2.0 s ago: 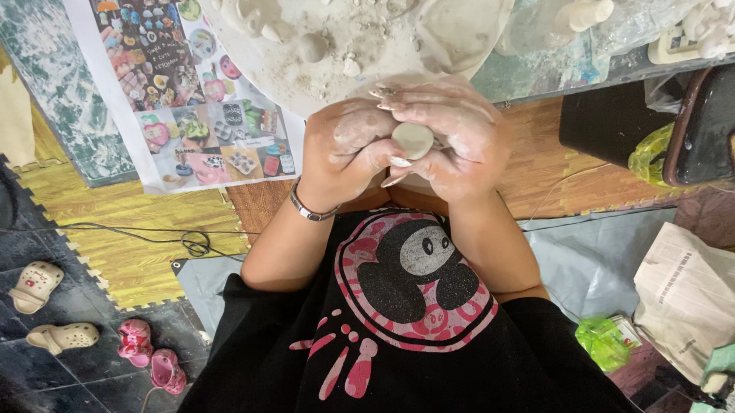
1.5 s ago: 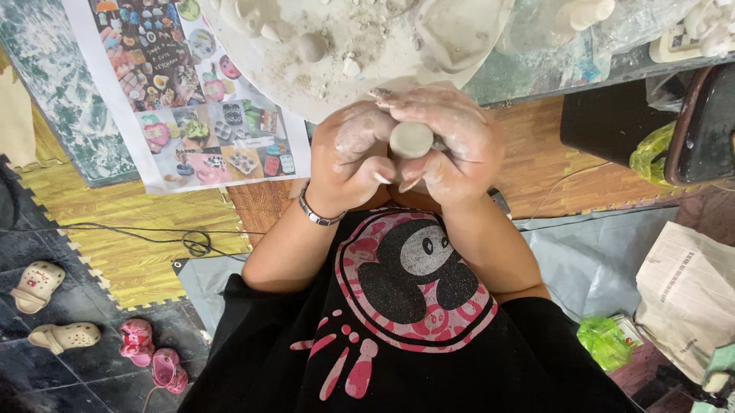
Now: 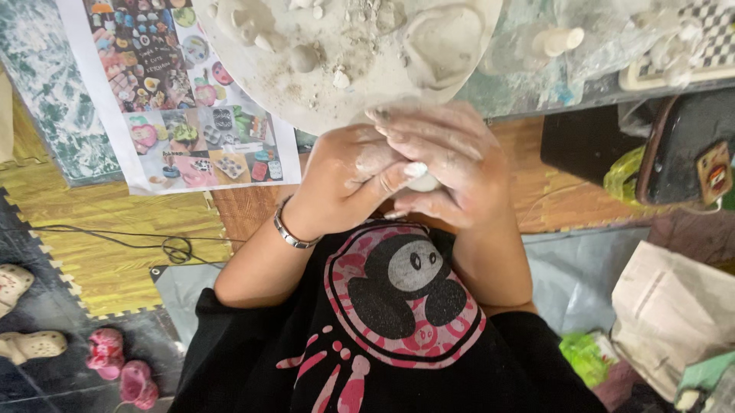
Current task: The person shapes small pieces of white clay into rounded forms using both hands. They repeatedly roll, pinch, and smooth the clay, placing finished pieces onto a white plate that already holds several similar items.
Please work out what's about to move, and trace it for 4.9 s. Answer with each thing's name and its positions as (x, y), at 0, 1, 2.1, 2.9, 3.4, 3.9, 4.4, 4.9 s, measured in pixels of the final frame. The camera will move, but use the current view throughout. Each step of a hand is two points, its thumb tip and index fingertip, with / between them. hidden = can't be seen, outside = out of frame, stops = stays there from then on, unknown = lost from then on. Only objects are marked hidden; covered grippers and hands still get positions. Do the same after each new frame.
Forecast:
small round white clay piece: (423, 179) hidden (435, 207) (440, 201) (428, 191) stops
left hand: (409, 171)/(414, 164) (424, 209)/(424, 198) (424, 201)/(426, 191) (424, 197)/(426, 194) (427, 184)/(428, 177) (413, 174)/(428, 172) (422, 181)/(430, 177) (426, 190)/(429, 182)
right hand: (398, 214)/(401, 138) (404, 230)/(415, 200) (416, 230)/(439, 187) (419, 215)/(442, 189) (409, 203)/(427, 169) (413, 199)/(431, 167) (429, 203)/(437, 167) (415, 208)/(434, 171)

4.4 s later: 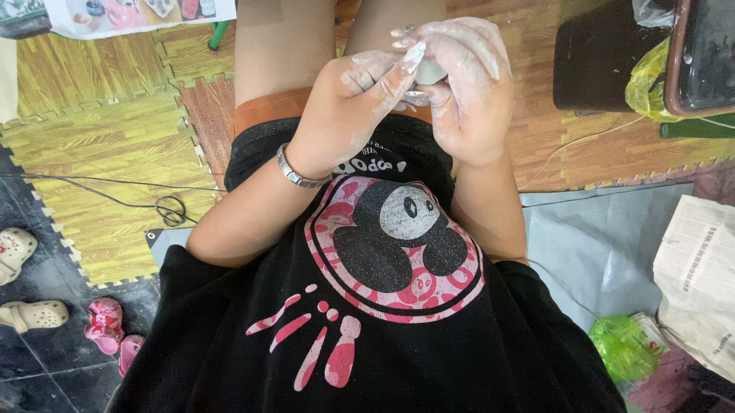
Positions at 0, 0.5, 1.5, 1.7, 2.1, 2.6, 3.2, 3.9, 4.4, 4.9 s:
small round white clay piece: (428, 71) (424, 77) (399, 82) (400, 82) (399, 84) (399, 86) (417, 87) (418, 74) (430, 88) (433, 90)
left hand: (409, 69)/(421, 74) (414, 80)/(420, 78) (418, 84)/(417, 82) (415, 86)/(419, 82) (411, 84)/(421, 89) (416, 85)/(418, 79) (389, 69)/(412, 82) (403, 77)/(426, 76) (413, 92)/(433, 98) (416, 97)/(436, 92)
right hand: (417, 88)/(425, 40) (401, 104)/(421, 39) (391, 118)/(402, 56) (394, 114)/(403, 60) (394, 113)/(408, 64) (385, 123)/(397, 57) (401, 119)/(409, 61) (386, 125)/(419, 35) (404, 111)/(416, 51) (404, 145)/(422, 45)

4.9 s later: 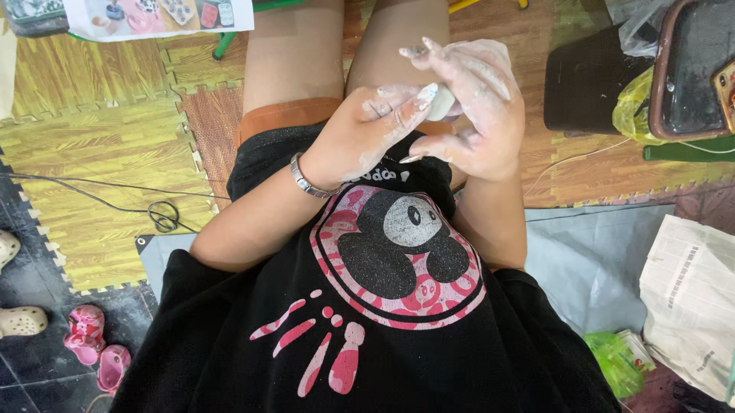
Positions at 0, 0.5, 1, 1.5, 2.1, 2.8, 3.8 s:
small round white clay piece: (439, 102) (439, 107) (438, 122) (436, 121) (432, 113) (414, 121) (425, 121)
left hand: (422, 108)/(440, 105) (421, 107)/(442, 105) (421, 117)/(439, 121) (418, 125)/(438, 121) (424, 117)/(436, 115) (426, 128)/(434, 120) (423, 118)/(425, 131)
right hand: (411, 151)/(431, 60) (418, 144)/(433, 70) (422, 147)/(436, 93) (416, 148)/(429, 91) (408, 144)/(422, 88) (402, 136)/(407, 96) (408, 141)/(417, 93)

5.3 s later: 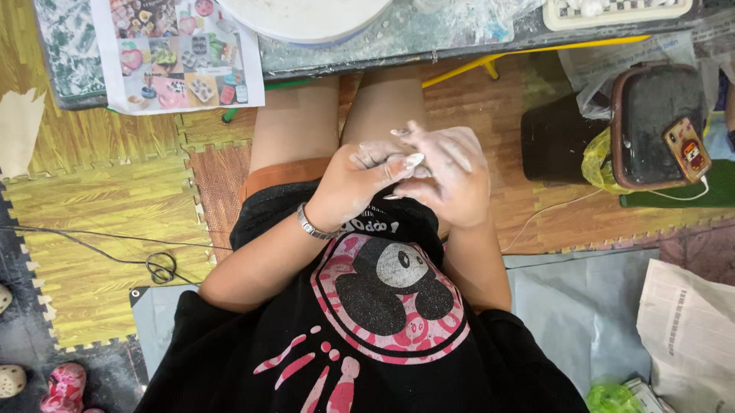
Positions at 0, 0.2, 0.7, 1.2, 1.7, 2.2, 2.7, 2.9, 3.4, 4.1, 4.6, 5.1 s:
small round white clay piece: (421, 171) (433, 166) (413, 174) (425, 166) (424, 168) (420, 165) (405, 134) (405, 130) (362, 123) (378, 138) (378, 149) (405, 165)
left hand: (405, 165)/(414, 167) (412, 171)/(413, 175) (423, 180)/(422, 179) (410, 158)/(419, 165) (414, 162)/(426, 165) (413, 168)/(427, 148) (397, 143)/(411, 132) (398, 138)/(410, 127) (383, 125)/(385, 129) (390, 138)/(398, 144) (380, 134)/(391, 147) (390, 153)/(405, 165)
right hand: (395, 191)/(412, 133) (409, 186)/(424, 137) (400, 205)/(409, 155) (405, 175)/(420, 145) (406, 177)/(417, 147) (412, 173)/(414, 147) (402, 167)/(416, 112) (393, 158)/(406, 103) (364, 135)/(355, 102) (371, 151)/(369, 116) (446, 164)/(496, 85) (391, 190)/(403, 140)

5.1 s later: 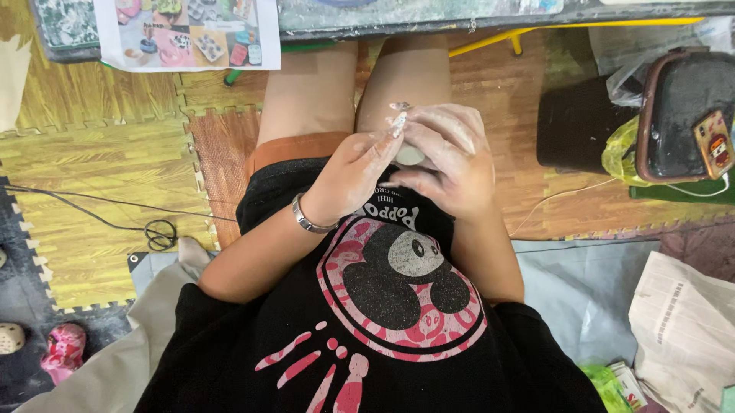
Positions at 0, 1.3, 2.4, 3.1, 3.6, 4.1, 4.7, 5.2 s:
small round white clay piece: (409, 154) (414, 156) (411, 148) (384, 115) (340, 125) (350, 131) (338, 131) (335, 131)
left hand: (393, 138)/(409, 152) (382, 139)/(404, 153) (396, 135)/(409, 145) (368, 103)/(381, 117) (321, 123)/(344, 121) (334, 127)/(350, 125) (354, 129)/(362, 129) (346, 128)/(361, 126)
right hand: (392, 183)/(409, 126) (394, 175)/(411, 135) (396, 168)/(406, 124) (369, 135)/(373, 86) (343, 154)/(323, 103) (346, 158)/(332, 114) (343, 156)/(325, 115) (341, 161)/(324, 115)

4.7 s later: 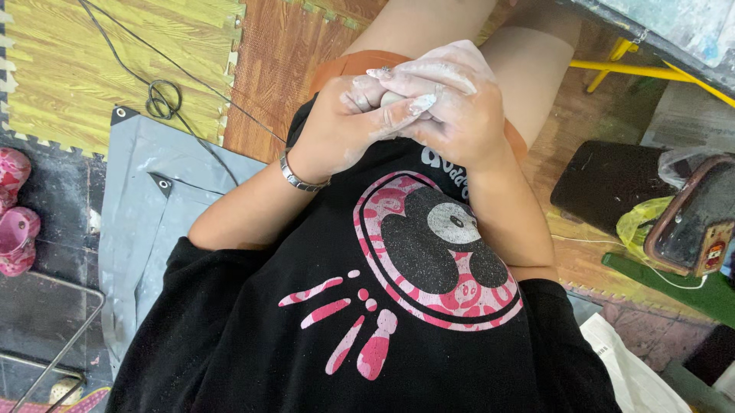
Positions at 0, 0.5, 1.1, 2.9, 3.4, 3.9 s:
small round white clay piece: (394, 102) (390, 100) (435, 120) (428, 57) (418, 47) (431, 20)
left hand: (410, 108)/(416, 112) (404, 104)/(417, 108) (429, 110)/(426, 126) (418, 38)/(418, 69) (412, 22)/(416, 53) outside/(431, 31)
right hand: (385, 130)/(391, 80) (380, 134)/(389, 80) (418, 140)/(439, 89) unknown

